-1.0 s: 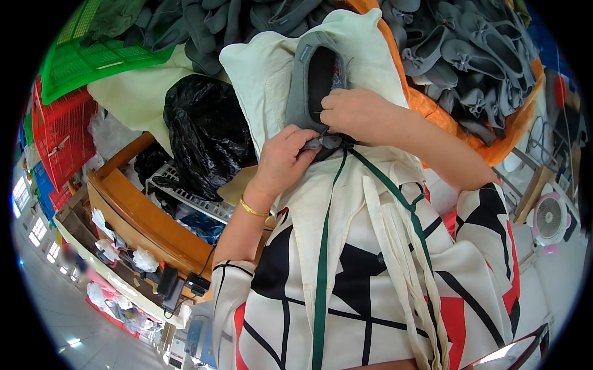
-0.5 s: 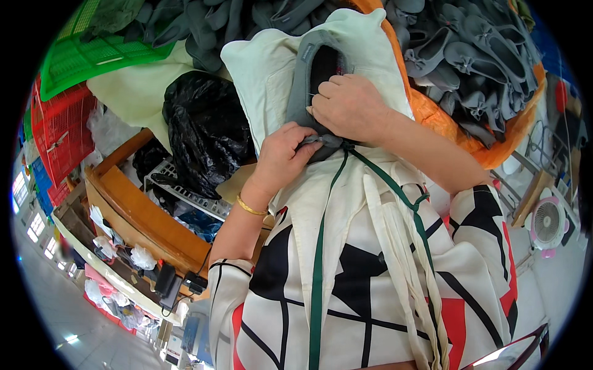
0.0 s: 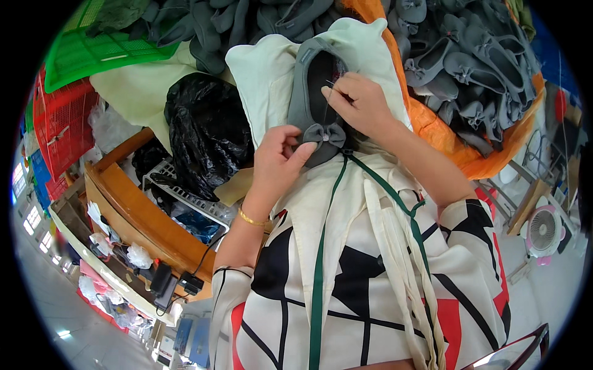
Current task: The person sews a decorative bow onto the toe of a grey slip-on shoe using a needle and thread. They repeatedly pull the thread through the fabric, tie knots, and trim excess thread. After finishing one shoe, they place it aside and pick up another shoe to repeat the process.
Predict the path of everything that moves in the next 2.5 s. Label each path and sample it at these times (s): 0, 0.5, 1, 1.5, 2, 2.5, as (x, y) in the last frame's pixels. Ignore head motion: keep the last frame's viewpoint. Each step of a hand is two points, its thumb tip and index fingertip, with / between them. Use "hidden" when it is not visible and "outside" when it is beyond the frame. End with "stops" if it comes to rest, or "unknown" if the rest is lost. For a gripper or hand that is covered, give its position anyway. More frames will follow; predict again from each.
grey slip-on shoe with bow: (318, 100) (307, 97) (274, 125) (275, 118) stops
sewing needle with thread: (331, 84) (336, 97) (372, 82) (317, 78) (264, 79) hidden
left hand: (313, 146)/(298, 136) (292, 145)/(277, 148) (247, 75)/(249, 73) (258, 102)/(245, 98) (261, 110)/(249, 103) (260, 104)/(253, 103)
right hand: (328, 92)/(342, 98) (334, 101)/(347, 102) (376, 94)/(386, 95) (282, 80)/(279, 64) (276, 102)/(267, 90) (277, 108)/(288, 100)

